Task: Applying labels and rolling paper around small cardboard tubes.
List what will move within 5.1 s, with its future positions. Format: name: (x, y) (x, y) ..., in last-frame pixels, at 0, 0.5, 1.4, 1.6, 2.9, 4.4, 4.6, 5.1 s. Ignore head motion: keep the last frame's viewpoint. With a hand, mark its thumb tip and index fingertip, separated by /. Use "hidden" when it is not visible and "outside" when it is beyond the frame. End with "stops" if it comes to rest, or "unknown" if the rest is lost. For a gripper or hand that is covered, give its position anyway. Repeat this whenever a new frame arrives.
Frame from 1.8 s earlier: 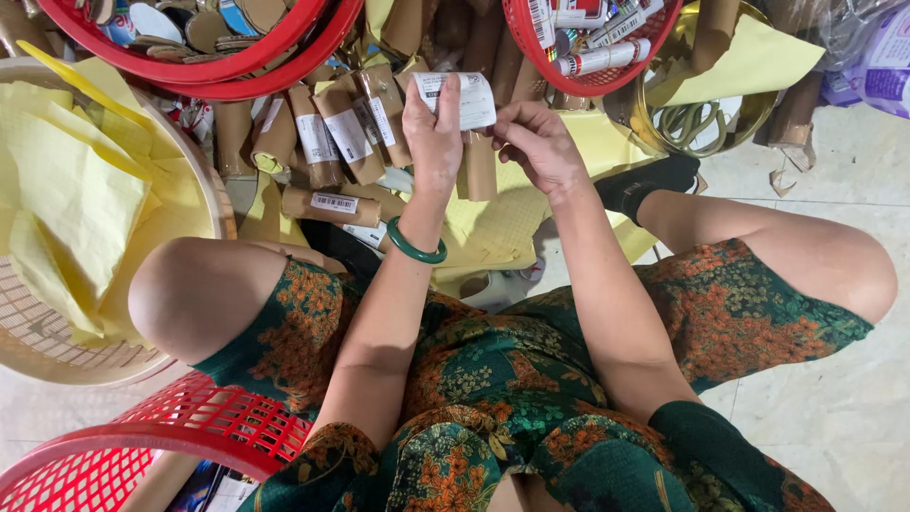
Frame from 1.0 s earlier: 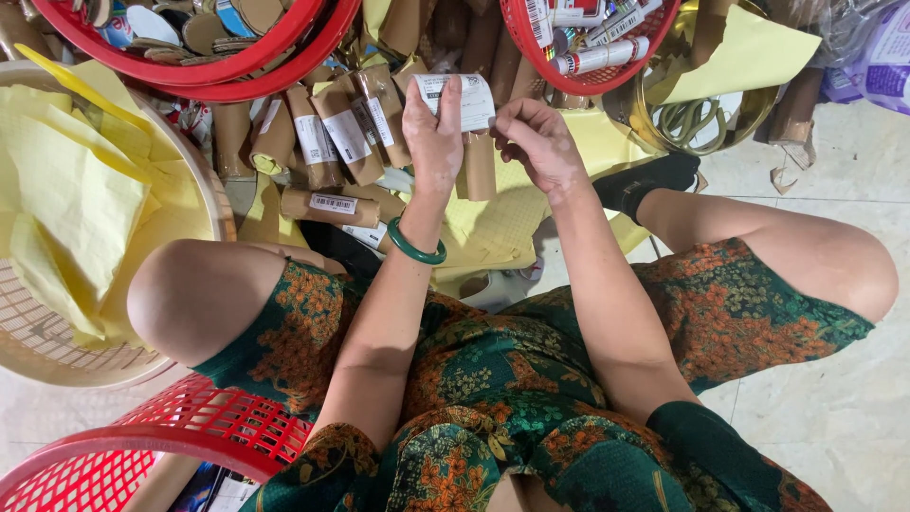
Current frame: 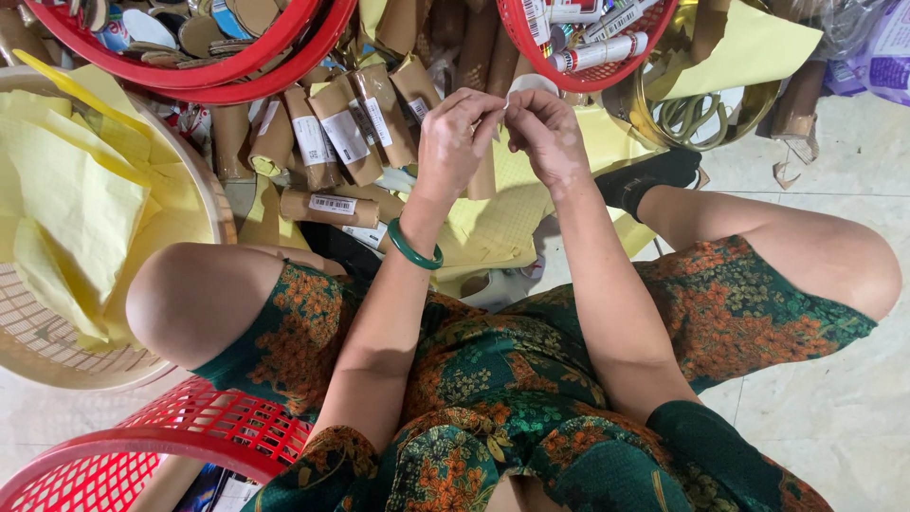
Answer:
white printed shipping label: (532, 87) (524, 90) (501, 123) (503, 114) (487, 148) (474, 135) (468, 134) (338, 114)
white label backing sheet: hidden hidden (470, 102) (429, 91) hidden hidden hidden hidden
brown cardboard tube: (482, 171) (482, 171) (482, 171) (482, 171) (469, 129) (482, 127) (475, 120) (331, 103)
left hand: (499, 113)/(500, 104) (493, 116)/(492, 108) (426, 93)/(426, 87) (386, 81)/(383, 76) (481, 179)/(469, 144) (476, 140)/(477, 139) (482, 141)/(466, 135) (388, 118)/(333, 97)
right hand: (511, 108)/(509, 110) (503, 114)/(510, 116) (528, 116)/(536, 113) (540, 128)/(550, 126) (498, 146)/(500, 136) (491, 106)/(485, 98) (483, 110)/(481, 100) (553, 92)/(535, 90)

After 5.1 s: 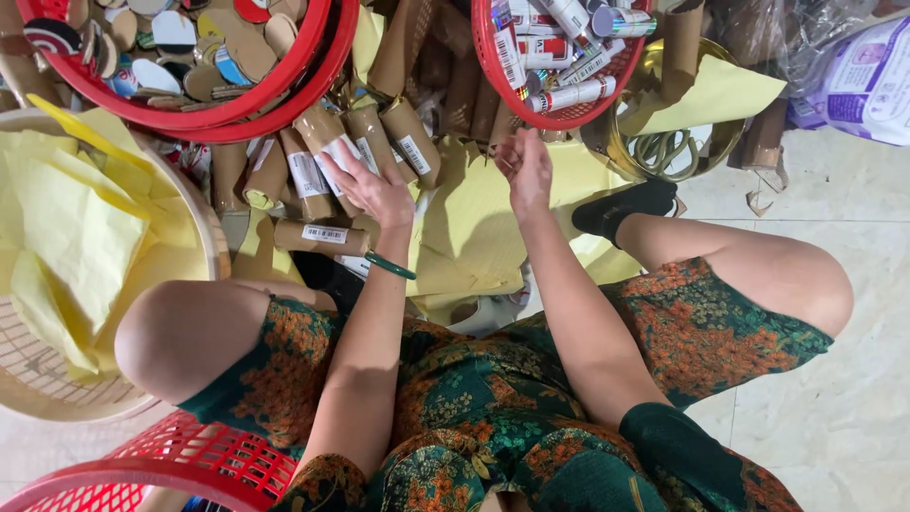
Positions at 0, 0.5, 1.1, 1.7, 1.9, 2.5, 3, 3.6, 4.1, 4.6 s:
white printed shipping label: (337, 158) (357, 152) stops
brown cardboard tube: (330, 148) (354, 144) stops
rolled red and white flag sticker pack: (572, 95) (572, 95) (572, 95) (572, 95) (572, 95) (572, 95) (644, 183) (601, 163) (561, 161) (544, 200)
left hand: (383, 160)/(332, 143) (415, 169)/(397, 151) (522, 155)/(522, 132) (533, 161)/(539, 148) (537, 162)/(541, 149) (545, 152)/(546, 145) (532, 184)/(534, 179) (590, 185)/(591, 168) (546, 193)/(547, 155) (544, 214)/(537, 199)
right hand: (535, 133)/(519, 131) (549, 116)/(539, 114) (595, 138)/(592, 136) (596, 147)/(585, 145) (575, 149)/(562, 147) (582, 187)/(576, 184) (613, 177)/(612, 173) (613, 171)/(625, 158) (564, 181)/(573, 173) (606, 168)/(614, 167)

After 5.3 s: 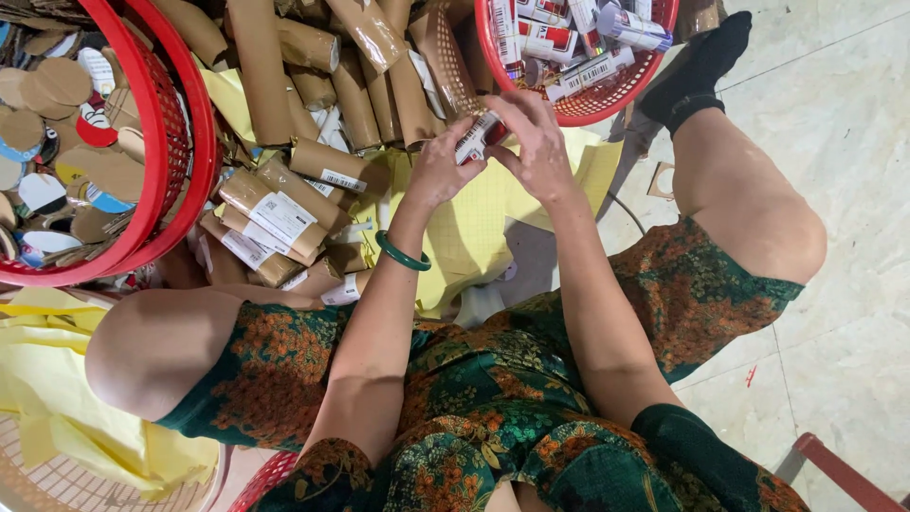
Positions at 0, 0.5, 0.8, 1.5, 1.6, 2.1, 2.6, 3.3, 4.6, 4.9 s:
rolled red and white flag sticker pack: (479, 138) (496, 145) (477, 133) (563, 179) (570, 184) (571, 163) (480, 141) (443, 177) (477, 196) (492, 182)
white printed shipping label: hidden (516, 110) (552, 72) stops
yellow paper sheet: hidden hidden (571, 187) (571, 187) (571, 187) (570, 166) (517, 160) (478, 200) (472, 186) (475, 173)
left hand: (485, 162)/(469, 113) (486, 180)/(479, 126) (482, 160)/(460, 123) (546, 190)/(546, 170) (552, 197)/(550, 174) (547, 169)/(554, 154) (470, 160)/(482, 139) (442, 185)/(433, 176) (473, 197)/(474, 186) (475, 169)/(486, 178)
right hand: (490, 153)/(486, 106) (545, 107)/(548, 101) (583, 93)/(591, 77) (605, 173)/(621, 159) (605, 187)/(625, 171) (600, 165)/(590, 161) (545, 110)/(516, 97) (454, 209)/(466, 203) (489, 182)/(492, 188) (502, 164)/(492, 175)

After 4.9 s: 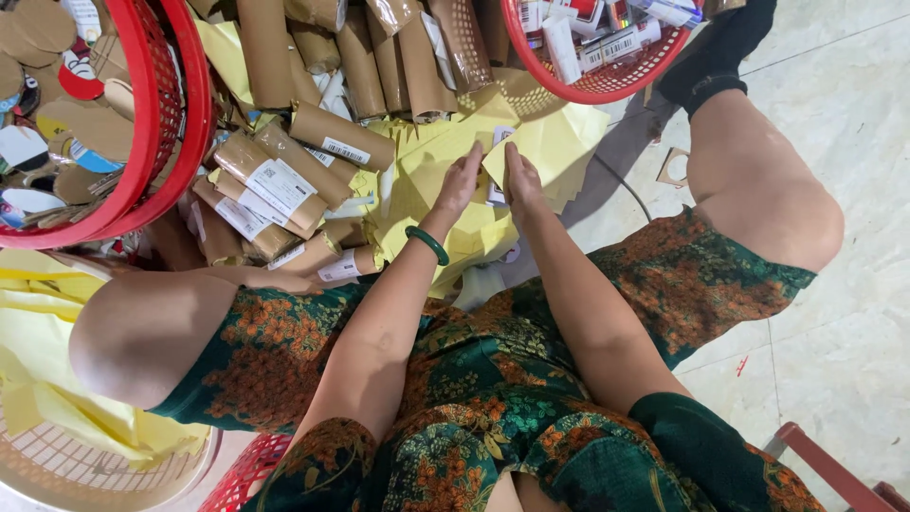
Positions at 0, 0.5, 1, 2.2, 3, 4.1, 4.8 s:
yellow paper sheet: (476, 154) (473, 122) (484, 118) (420, 113) (437, 111) (408, 125) (407, 109)
left hand: (480, 149)/(490, 159) (479, 138)/(483, 134) (472, 132)/(466, 111) (418, 97)/(418, 93) (462, 103)/(426, 77) (407, 101)/(400, 102) (426, 102)/(410, 100)
right hand: (508, 145)/(496, 156) (495, 131)/(490, 116) (493, 131)/(499, 102) (477, 151)/(487, 144) (474, 153)/(472, 121) (487, 167)/(485, 133) (468, 154)/(487, 148)

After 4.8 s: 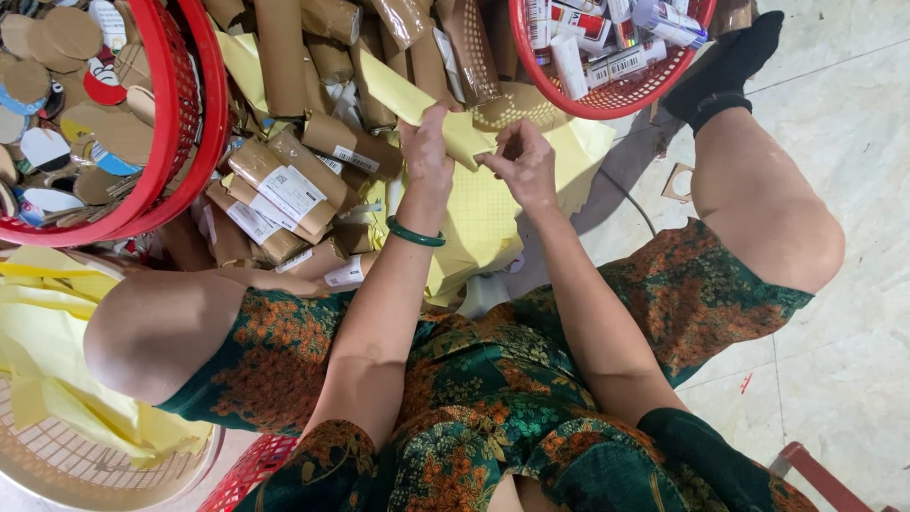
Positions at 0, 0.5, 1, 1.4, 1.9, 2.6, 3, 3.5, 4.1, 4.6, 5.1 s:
yellow paper sheet: (422, 110) (441, 100) (503, 126) (549, 131) (563, 117) (540, 119) (520, 116) (512, 129) (507, 144) (498, 141) (492, 146)
left hand: (440, 105)/(425, 103) (473, 120)/(445, 106) (516, 140)/(512, 129) (488, 93)/(470, 57) (486, 89)/(489, 80) (492, 164)/(479, 114) (482, 171)/(485, 108) (484, 168)/(488, 102) (494, 172)/(493, 125) stops
right hand: (480, 154)/(499, 149) (496, 183)/(504, 161) (499, 181)/(502, 156) (530, 161)/(547, 119) (538, 149)/(556, 114) (512, 138)/(523, 125) (494, 147)/(509, 125) (497, 150)/(507, 126) (493, 163)/(505, 127) (496, 167)/(510, 122) (506, 163)/(509, 129)

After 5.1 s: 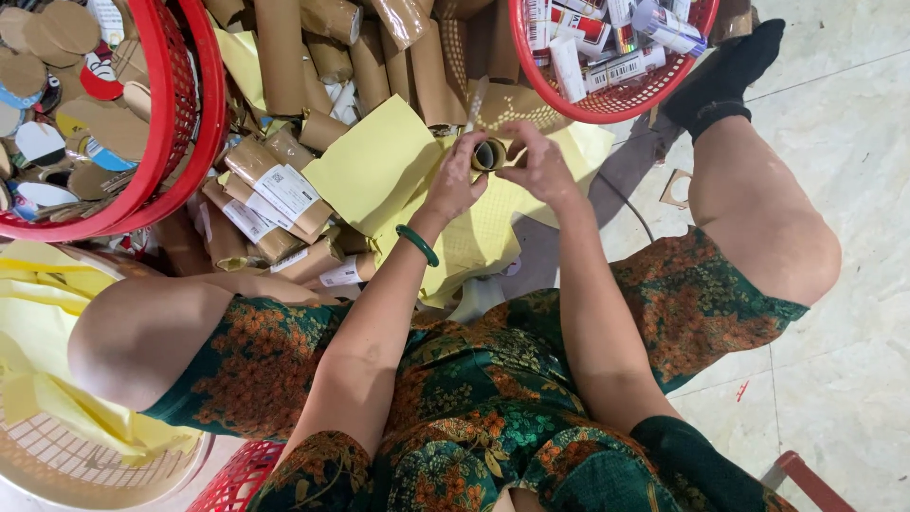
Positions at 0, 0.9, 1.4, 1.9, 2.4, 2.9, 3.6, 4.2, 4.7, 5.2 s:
white printed shipping label: (567, 70) (567, 70) (567, 70) (602, 50) (542, 50) (479, 84) (494, 94) (563, 102) (561, 98) (517, 119)
brown cardboard tube: (485, 158) (490, 161) (498, 165) (484, 152) (480, 191) stops
left hand: (486, 175)/(483, 135) (477, 160)/(478, 142) (474, 166)/(486, 146) (478, 197)/(490, 188) (521, 121)/(493, 77) (488, 89)/(492, 78) (496, 102)/(501, 96) (507, 124)/(508, 113) (502, 117)/(500, 110) (437, 82)/(439, 84)
right hand: (500, 172)/(504, 138) (489, 164)/(494, 148) (492, 160)/(499, 150) (571, 98)/(596, 68) (563, 88)/(559, 70) (538, 109)/(528, 90) (523, 127)/(523, 128) (520, 123)/(520, 124) (515, 122)/(517, 123) (536, 136)/(536, 138)

